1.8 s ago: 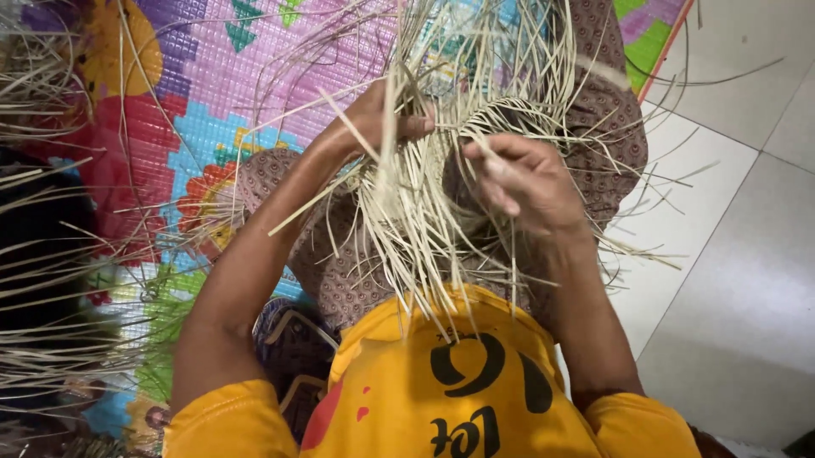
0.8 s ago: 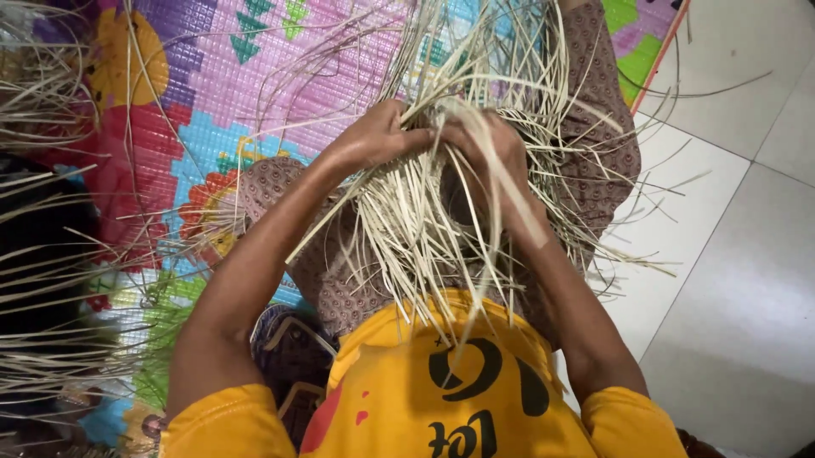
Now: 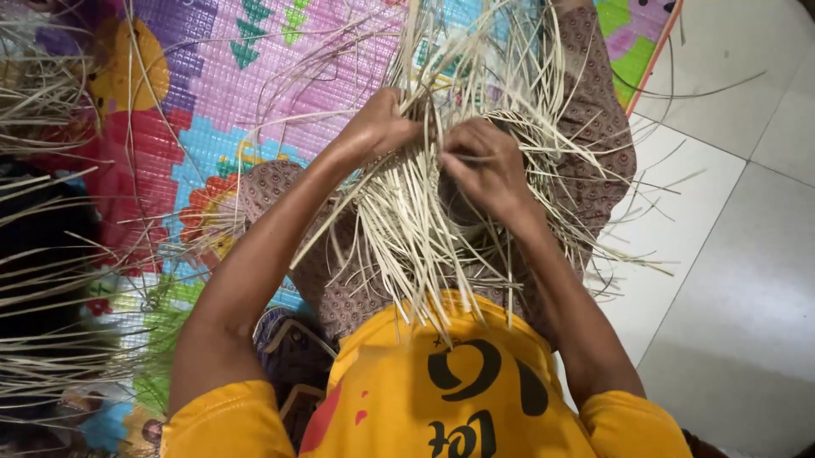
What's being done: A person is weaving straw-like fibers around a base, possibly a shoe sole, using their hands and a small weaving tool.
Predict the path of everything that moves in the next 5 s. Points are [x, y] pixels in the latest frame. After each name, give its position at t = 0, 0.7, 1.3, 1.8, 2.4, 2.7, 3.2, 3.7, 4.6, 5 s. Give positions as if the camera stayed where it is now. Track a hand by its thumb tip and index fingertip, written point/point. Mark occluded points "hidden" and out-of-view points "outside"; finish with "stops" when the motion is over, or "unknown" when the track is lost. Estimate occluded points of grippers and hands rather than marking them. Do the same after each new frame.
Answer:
partly woven straw basket around a dark form: [452, 182] [452, 180] [456, 174] [447, 165] [445, 168] [445, 170] [447, 168] [439, 171] [451, 167] [457, 171]
left hand: [430, 129]/[404, 102] [429, 141]/[424, 136] [434, 141]/[413, 112] [445, 140]/[427, 123] [432, 122]/[419, 99] [436, 125]/[423, 123] [426, 129]/[407, 76] [431, 126]/[424, 100] [434, 134]/[438, 104] [444, 136]/[438, 117]
right hand: [438, 157]/[444, 152] [470, 92]/[469, 84] [453, 134]/[448, 124] [451, 119]/[447, 114] [441, 118]/[439, 107] [440, 116]/[445, 108] [439, 116]/[448, 114] [473, 92]/[477, 86] [449, 78]/[449, 75] [450, 112]/[453, 101]

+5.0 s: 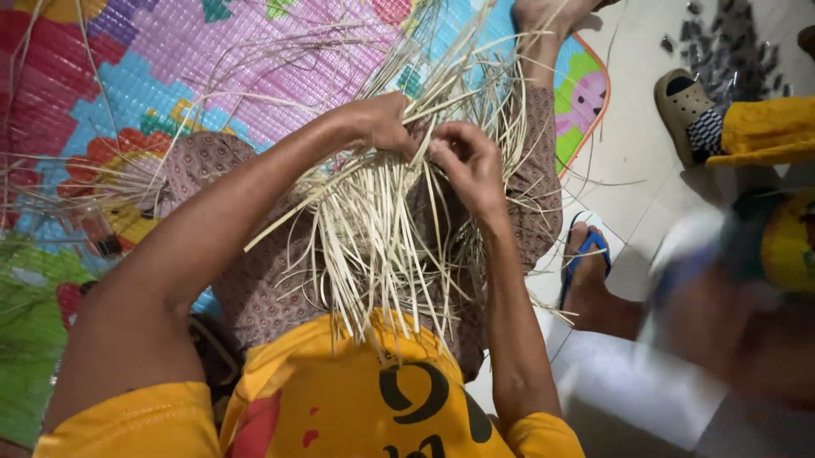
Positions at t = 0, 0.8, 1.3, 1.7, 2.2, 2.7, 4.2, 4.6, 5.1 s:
left hand: [412, 166]/[407, 147] [414, 158]/[402, 144] [429, 136]/[403, 110] [420, 153]/[400, 120] [413, 159]/[408, 123] [413, 154]/[416, 110] [411, 159]/[402, 105] [413, 156]/[409, 136] [405, 153]/[402, 117]
right hand: [429, 147]/[434, 138] [404, 153]/[428, 144] [349, 329]/[313, 314] [444, 186]/[440, 177] [445, 142]/[440, 141] [460, 137]/[462, 135] [438, 154]/[438, 152] [458, 133]/[461, 117] [427, 146]/[428, 137]

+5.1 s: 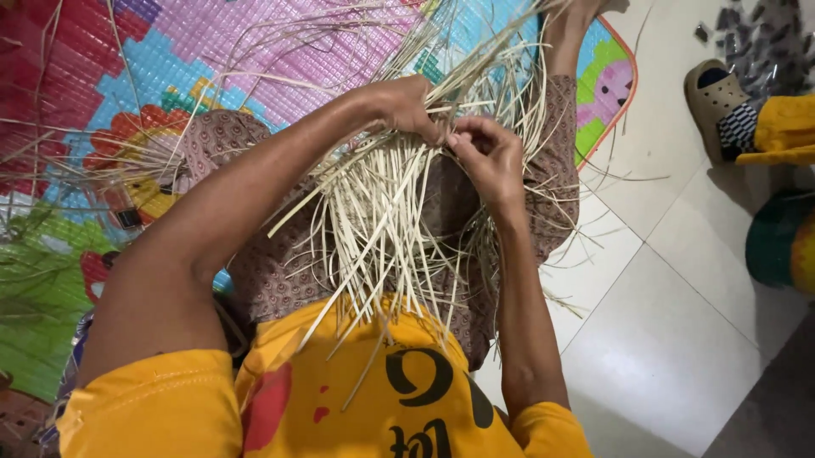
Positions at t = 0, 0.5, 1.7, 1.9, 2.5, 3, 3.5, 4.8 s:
left hand: [427, 143]/[425, 108] [438, 142]/[432, 133] [433, 144]/[426, 91] [432, 139]/[428, 129] [433, 130]/[426, 90] [435, 138]/[429, 111] [431, 145]/[421, 141] [148, 18]/[143, 22]
right hand: [451, 137]/[453, 127] [505, 131]/[509, 129] [462, 150]/[466, 156] [461, 159]/[469, 155] [459, 167]/[465, 161] [469, 106]/[470, 106] [569, 4]/outside [576, 241]/[554, 215]

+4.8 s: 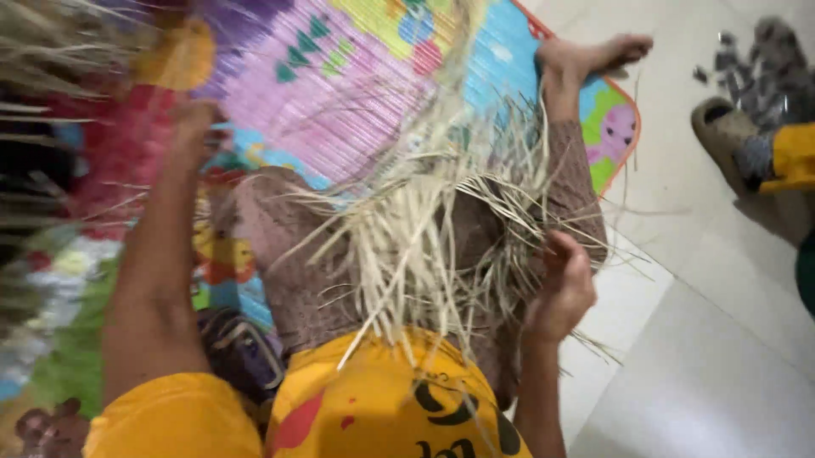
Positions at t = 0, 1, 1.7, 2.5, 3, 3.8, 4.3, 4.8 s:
partly woven straw basket around a dark form: [446, 223] [446, 223] [463, 229] [447, 234] [446, 243] [453, 244] [461, 249] [470, 256]
left hand: [223, 113]/[220, 116] [326, 165]/[332, 149] [435, 191]/[420, 187] [380, 245]/[378, 236] [356, 255]/[360, 245] [425, 199]/[424, 197] [353, 315]/[367, 234] [381, 208]/[387, 203]
right hand: [581, 256]/[559, 234] [512, 254]/[538, 245] [482, 260]/[533, 240] [478, 236]/[525, 190] [469, 249]/[522, 208] [474, 254]/[523, 238] [538, 282]/[543, 263] [438, 335]/[449, 312]

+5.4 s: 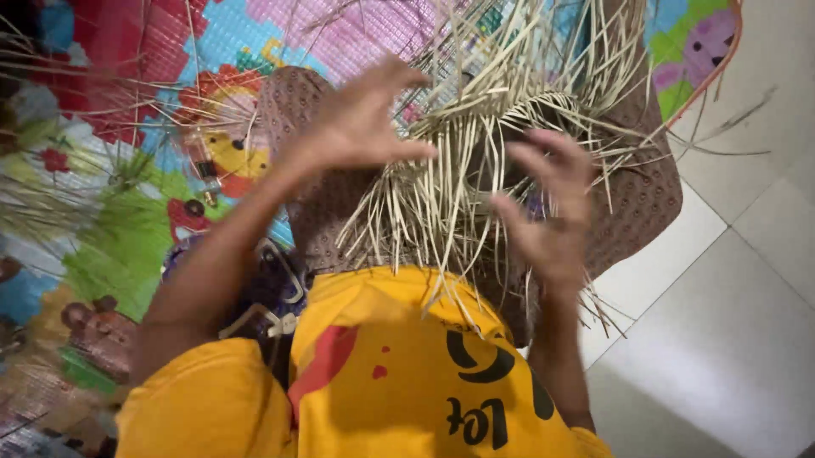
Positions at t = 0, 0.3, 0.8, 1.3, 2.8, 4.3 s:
partly woven straw basket around a dark form: [490, 155] [493, 163] [503, 167] [505, 160] [490, 163] [491, 158]
left hand: [429, 157]/[428, 83] [428, 63]/[425, 69] [416, 182]/[408, 106] [489, 108]/[472, 36] [484, 129]/[501, 63] [488, 125]/[493, 102]
right hand: [480, 194]/[505, 151] [437, 207]/[440, 185] [457, 227]/[467, 199] [456, 215]/[459, 191] [518, 110]/[510, 91] [590, 41]/[596, 47]

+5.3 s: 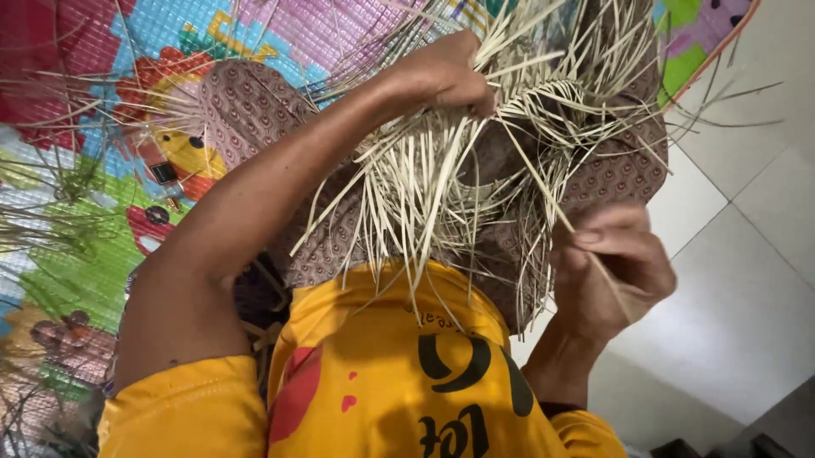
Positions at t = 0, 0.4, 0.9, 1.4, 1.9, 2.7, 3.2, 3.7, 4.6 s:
partly woven straw basket around a dark form: [486, 150] [486, 149] [492, 149] [498, 148] [494, 145] [505, 144] [497, 142] [491, 135] [486, 145]
left hand: [476, 114]/[473, 59] [480, 112]/[465, 64] [485, 99]/[473, 66] [451, 90]/[420, 54] [431, 112]/[409, 91] [444, 98]/[460, 103] [433, 86]/[419, 97] [433, 82]/[421, 105] [449, 98]/[432, 111]
right hand: [563, 247]/[585, 243] [475, 146]/[484, 123] [419, 135]/[412, 135] [370, 160]/[364, 110] [356, 164]/[357, 120] [371, 153]/[365, 129] [356, 146]/[354, 136] [342, 154]/[340, 128] [460, 125]/[466, 121]

